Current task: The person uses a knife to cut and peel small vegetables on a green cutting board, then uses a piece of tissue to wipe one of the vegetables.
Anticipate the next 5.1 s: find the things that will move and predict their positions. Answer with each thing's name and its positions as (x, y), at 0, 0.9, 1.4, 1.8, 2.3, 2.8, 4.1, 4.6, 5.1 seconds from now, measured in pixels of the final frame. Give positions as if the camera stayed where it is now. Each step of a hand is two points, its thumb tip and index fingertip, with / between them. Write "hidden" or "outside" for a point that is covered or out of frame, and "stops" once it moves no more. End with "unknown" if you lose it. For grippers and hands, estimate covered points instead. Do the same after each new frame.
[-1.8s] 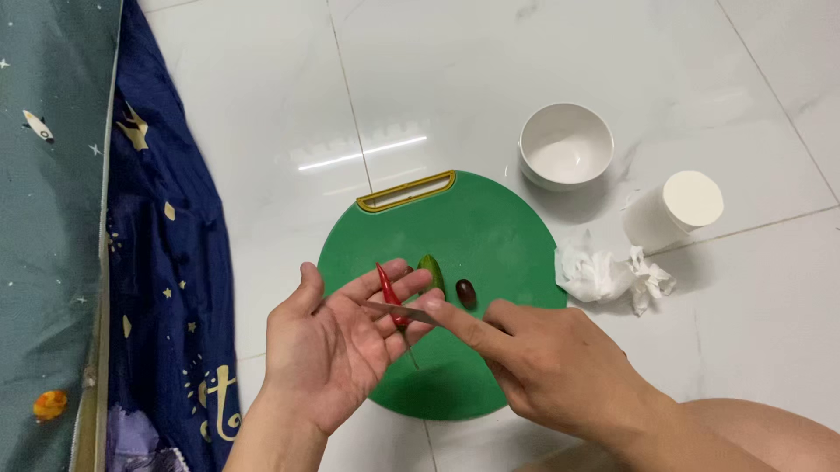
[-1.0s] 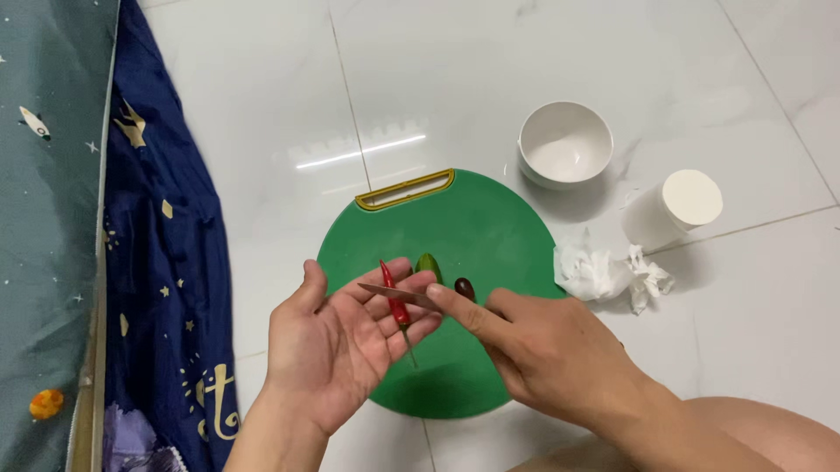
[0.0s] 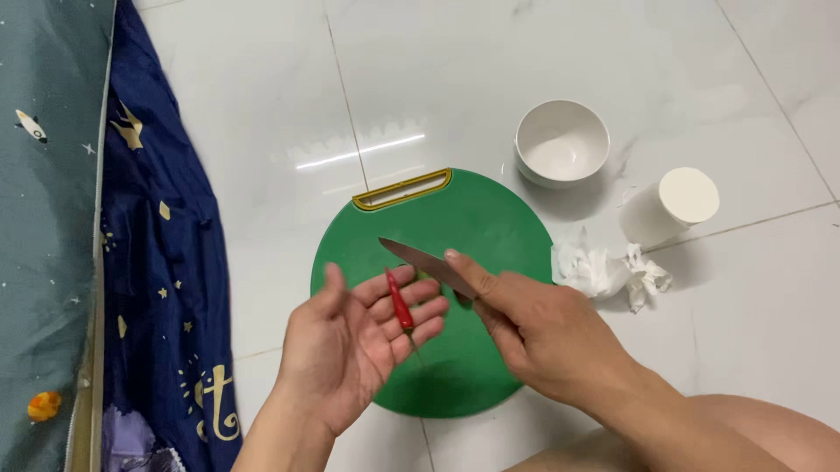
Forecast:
small kitchen knife: (438, 270) (420, 284) (416, 286) (411, 290) (392, 311) (390, 320) (415, 273) (399, 296) (387, 310)
red chili pepper: (399, 303) (402, 289) (402, 294) (396, 301) (400, 289) (399, 292) (388, 291) (401, 286) (401, 285)
left hand: (331, 263)/(416, 272) (389, 295)/(374, 306) (389, 293)/(408, 267) (327, 270)/(403, 264) (291, 272)/(401, 253) (284, 274)/(397, 253) (292, 263)/(398, 250) (300, 264)/(402, 251) (286, 271)/(396, 247)
right hand: (487, 311)/(451, 255) (464, 343)/(438, 284) (469, 346)/(436, 280) (468, 352)/(434, 288) (461, 361)/(417, 308) (458, 373)/(413, 316) (483, 326)/(438, 273) (470, 351)/(423, 296) (454, 365)/(415, 310)

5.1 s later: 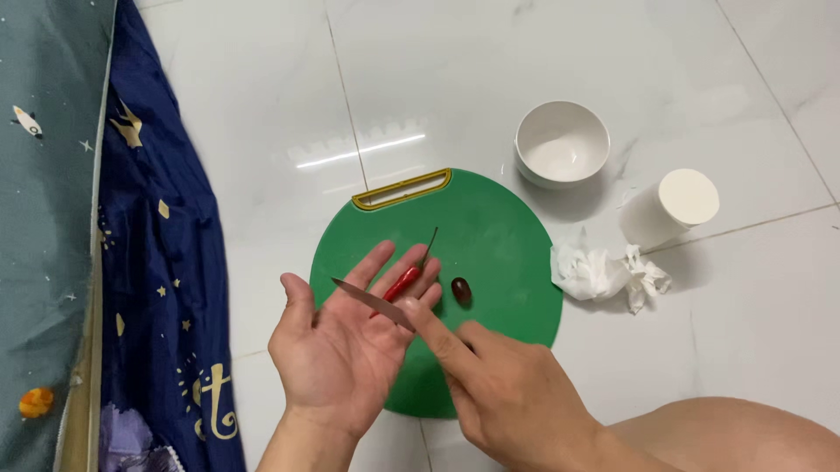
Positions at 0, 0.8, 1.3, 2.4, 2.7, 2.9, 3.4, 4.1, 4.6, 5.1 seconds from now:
small kitchen knife: (386, 309) (410, 280) (451, 249) (429, 274) (417, 285) (415, 285) (412, 290) (407, 291) (409, 292) (415, 282)
red chili pepper: (400, 285) (402, 280) (403, 279) (398, 286) (396, 282) (398, 280) (399, 272) (396, 269) (398, 265) (401, 271)
left hand: (284, 269)/(395, 245) (288, 264)/(389, 246) (392, 287)/(394, 270) (403, 303)/(409, 282) (397, 301)/(414, 283) (394, 299)/(414, 285) (396, 301)/(416, 285) (391, 309)/(412, 291) (392, 306)/(418, 279) (395, 307)/(405, 288)
right hand: (453, 365)/(414, 310) (475, 336)/(433, 281) (482, 308)/(470, 241) (481, 318)/(447, 265) (474, 330)/(434, 283) (475, 329)/(432, 284) (472, 334)/(430, 289) (476, 331)/(425, 289) (477, 330)/(429, 290) (476, 322)/(433, 280)

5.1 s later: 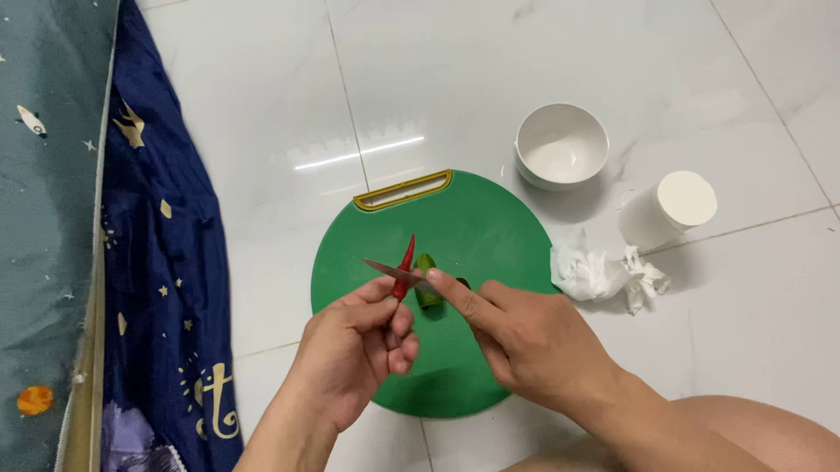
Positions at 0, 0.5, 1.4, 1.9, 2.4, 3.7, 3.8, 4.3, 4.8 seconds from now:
small kitchen knife: (419, 281) (419, 280) (431, 265) (430, 266) (417, 275) (418, 286) stops
left hand: (399, 305)/(408, 287) (400, 295)/(421, 282) (409, 296)/(424, 273) (405, 294)/(419, 268) (405, 296)/(419, 271) (399, 294)/(425, 278) stops
right hand: (479, 321)/(437, 278) (480, 321)/(438, 277) (491, 307)/(452, 261) (485, 315)/(445, 265) (479, 320)/(438, 276) stops

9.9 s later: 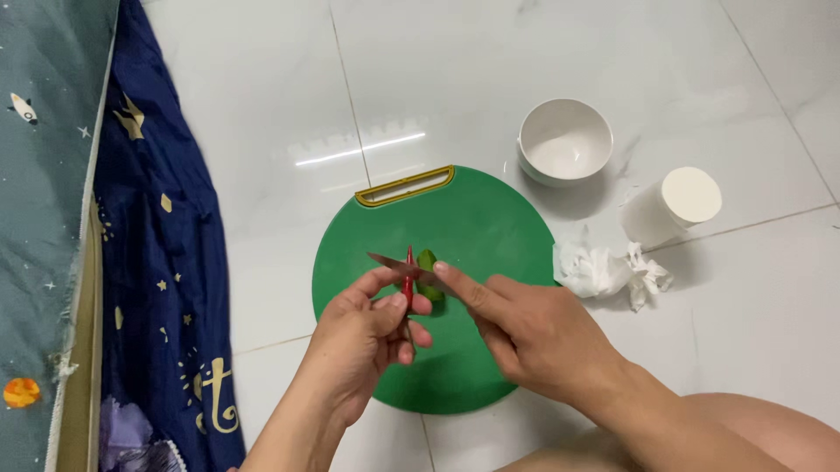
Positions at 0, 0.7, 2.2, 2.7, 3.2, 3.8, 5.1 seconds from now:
small kitchen knife: (424, 275) (419, 276) (425, 261) (435, 262) (431, 268) (437, 259) (420, 276)
right hand: (487, 316)/(443, 271) (482, 318)/(440, 272) (487, 302)/(442, 256) (494, 305)/(451, 254) (497, 309)/(448, 263) (497, 299)/(455, 254) (484, 313)/(444, 272)

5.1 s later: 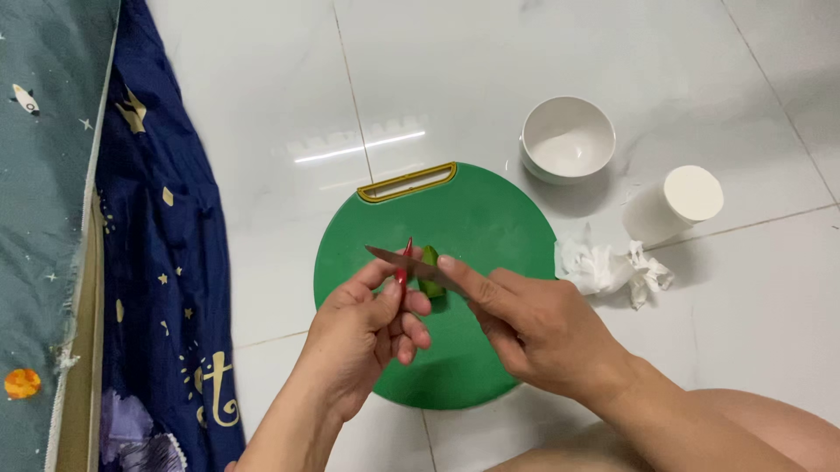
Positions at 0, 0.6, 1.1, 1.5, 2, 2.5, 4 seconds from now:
small kitchen knife: (424, 270) (421, 272) (423, 269) (422, 278) (421, 281) (448, 253) (468, 235)
red chili pepper: (403, 270) (402, 268) (402, 261) (399, 262) (408, 260) (411, 261) (386, 266)
left hand: (404, 282)/(424, 260) (407, 292)/(425, 258) (400, 289)/(426, 262) (403, 296)/(421, 262) (400, 292)/(427, 278) (405, 305)/(426, 265) (392, 280)/(386, 265)
right hand: (488, 308)/(448, 265) (485, 309)/(443, 269) (489, 307)/(446, 265) (486, 310)/(442, 273) (489, 311)/(441, 276) (507, 291)/(462, 244) (506, 272)/(474, 222)

